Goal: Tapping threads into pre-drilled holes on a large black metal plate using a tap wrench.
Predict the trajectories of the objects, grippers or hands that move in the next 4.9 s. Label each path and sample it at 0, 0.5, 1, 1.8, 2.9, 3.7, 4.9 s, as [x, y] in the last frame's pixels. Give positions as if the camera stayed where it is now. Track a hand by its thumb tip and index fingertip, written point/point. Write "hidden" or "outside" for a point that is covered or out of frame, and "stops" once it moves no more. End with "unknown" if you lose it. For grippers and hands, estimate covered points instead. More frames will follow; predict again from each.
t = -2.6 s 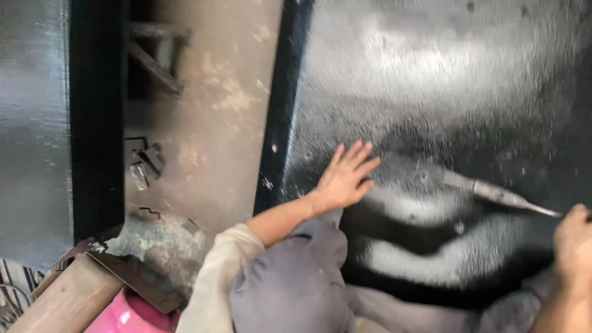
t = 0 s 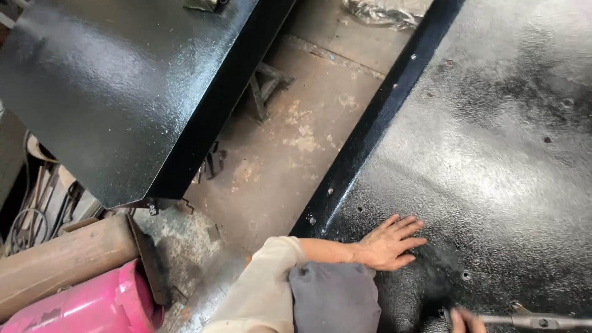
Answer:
steel tap wrench with tap: [542, 322] [541, 324] [540, 323] [539, 321] [551, 316] [553, 320] [561, 315]
right hand: [454, 297]/[457, 298] [558, 278]/[552, 273] unknown

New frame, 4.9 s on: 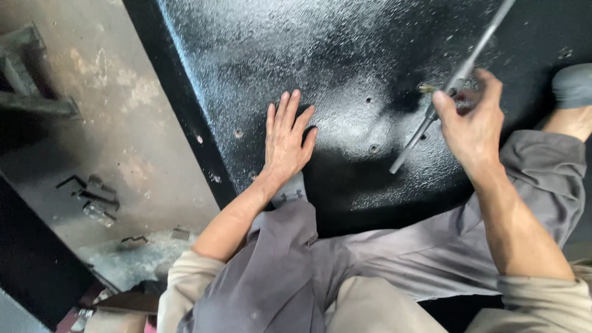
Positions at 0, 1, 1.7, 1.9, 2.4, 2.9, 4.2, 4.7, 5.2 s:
steel tap wrench with tap: [451, 89] [560, 281] outside outside outside outside outside outside outside
left hand: [314, 131]/[310, 108] [317, 130]/[311, 101] [395, 124]/[408, 93] [375, 146]/[384, 118] [360, 143]/[355, 122] [341, 167]/[321, 158] outside unknown
right hand: [441, 94]/[462, 71] [515, 263]/[525, 269] unknown

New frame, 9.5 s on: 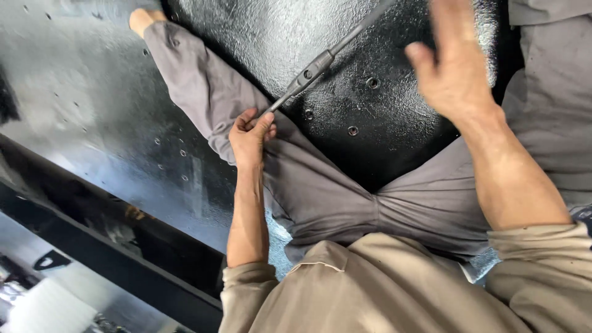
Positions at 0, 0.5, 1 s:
left hand: [270, 115]/[259, 110] [355, 5]/[346, 18] [278, 123]/[257, 106]
right hand: [414, 47]/outside [380, 136]/[377, 122] [446, 35]/[469, 9]

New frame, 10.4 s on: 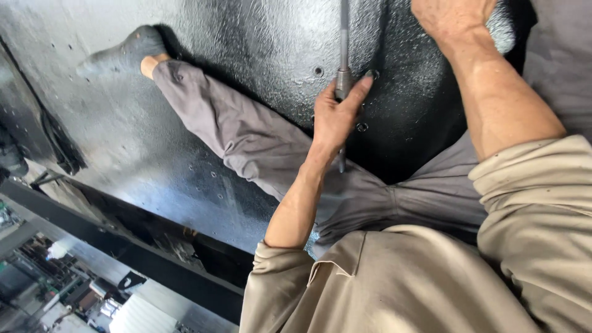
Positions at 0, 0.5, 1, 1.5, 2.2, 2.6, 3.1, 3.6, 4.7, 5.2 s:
steel tap wrench with tap: [343, 89] [357, 83] [358, 88] [371, 91] [357, 89] [363, 79] [368, 96] [357, 86] [361, 92] [366, 89]
left hand: [365, 82]/[357, 96] [367, 81]/[356, 76] [362, 94]/[366, 73] [372, 81]/[374, 79] [373, 71]/[342, 64] [370, 85]/[359, 55] [368, 94]/[379, 80] [364, 86]/[326, 67] [334, 67]/[298, 33] [482, 130]/[461, 103]

